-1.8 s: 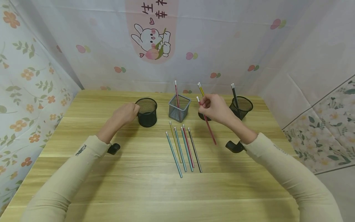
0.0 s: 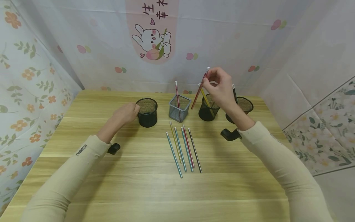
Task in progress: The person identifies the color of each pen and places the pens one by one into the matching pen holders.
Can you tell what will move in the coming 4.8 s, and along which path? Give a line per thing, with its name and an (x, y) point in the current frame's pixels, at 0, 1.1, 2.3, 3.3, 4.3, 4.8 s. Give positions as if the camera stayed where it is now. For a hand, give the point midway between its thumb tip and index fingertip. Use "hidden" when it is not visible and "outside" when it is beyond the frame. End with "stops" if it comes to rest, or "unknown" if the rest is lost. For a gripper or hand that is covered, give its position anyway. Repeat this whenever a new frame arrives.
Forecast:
red pencil: (200, 88) (186, 97) (179, 100) stops
right hand: (208, 78) (191, 87) (191, 98) (198, 108) (195, 131) (194, 138)

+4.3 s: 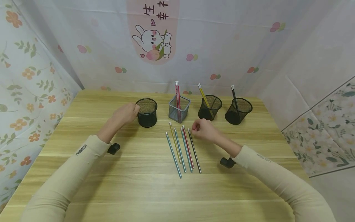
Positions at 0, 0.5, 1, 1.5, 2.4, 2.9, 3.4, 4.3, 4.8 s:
black pencil: (195, 151) (195, 151) (196, 151) (197, 151) (203, 147) (206, 144) (209, 139) (213, 130) (217, 120)
right hand: (195, 132) (194, 138) (194, 139) (194, 140) (199, 135) (202, 132) (205, 127) (212, 117) (219, 108)

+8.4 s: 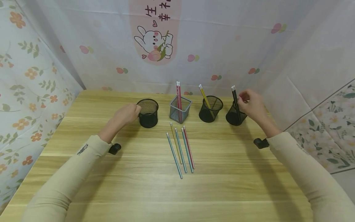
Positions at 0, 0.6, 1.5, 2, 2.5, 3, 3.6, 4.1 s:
right hand: (242, 97) (234, 98) (222, 106) (215, 115) (211, 121) (206, 127) (200, 132) (195, 136)

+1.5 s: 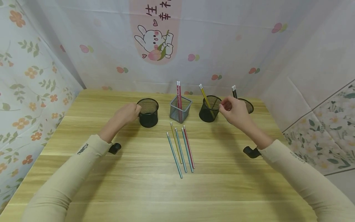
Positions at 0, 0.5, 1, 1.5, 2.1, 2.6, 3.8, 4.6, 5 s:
red pencil: (190, 147) (190, 147) (190, 147) (190, 147) (190, 147) (190, 147) (192, 147) (197, 147) (200, 146)
right hand: (223, 106) (216, 115) (211, 121) (206, 126) (200, 132) (196, 136) (192, 138) (194, 140) (196, 139)

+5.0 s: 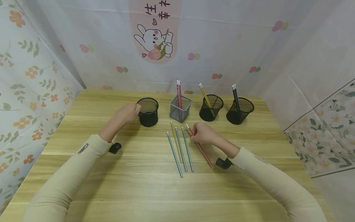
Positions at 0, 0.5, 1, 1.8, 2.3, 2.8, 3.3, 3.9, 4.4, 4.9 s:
red pencil: (200, 146) (201, 140) (199, 132) (196, 118) (198, 106) (199, 90) (197, 83) (191, 88) (186, 95) (183, 102)
right hand: (196, 138) (198, 133) (198, 124) (197, 112) (200, 101) (204, 86) (203, 79) (196, 82) (190, 89) (187, 97)

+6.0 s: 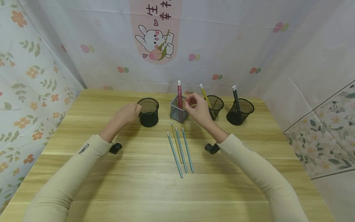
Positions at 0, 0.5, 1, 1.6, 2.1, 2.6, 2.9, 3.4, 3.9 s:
right hand: (188, 102) (189, 104) (189, 109) (188, 120) (187, 126) (188, 131) (187, 134) (186, 135) (186, 137)

